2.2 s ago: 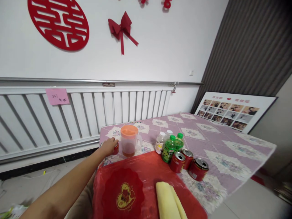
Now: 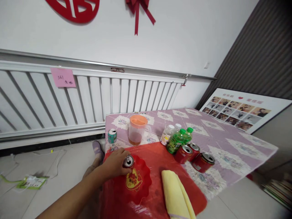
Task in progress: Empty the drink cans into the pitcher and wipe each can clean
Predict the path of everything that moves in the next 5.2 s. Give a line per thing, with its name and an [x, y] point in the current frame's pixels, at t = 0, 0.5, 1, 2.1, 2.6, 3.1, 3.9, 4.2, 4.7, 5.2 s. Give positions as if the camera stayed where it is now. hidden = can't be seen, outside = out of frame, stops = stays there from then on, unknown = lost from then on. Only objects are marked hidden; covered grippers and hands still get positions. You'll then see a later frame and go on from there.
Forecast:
clear pitcher with orange lid: [137, 130] [137, 130] [137, 130] [137, 130] [145, 131] [148, 140] [156, 158] [155, 157] [154, 157] [152, 156]

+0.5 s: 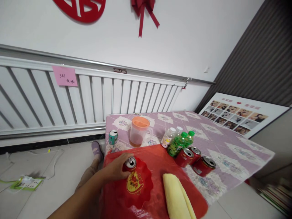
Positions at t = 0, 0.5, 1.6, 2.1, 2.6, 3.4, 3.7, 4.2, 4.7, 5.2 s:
clear pitcher with orange lid: [139, 131] [139, 131] [139, 131] [147, 133] [151, 142] [159, 161] [158, 161] [157, 160] [155, 159] [155, 159]

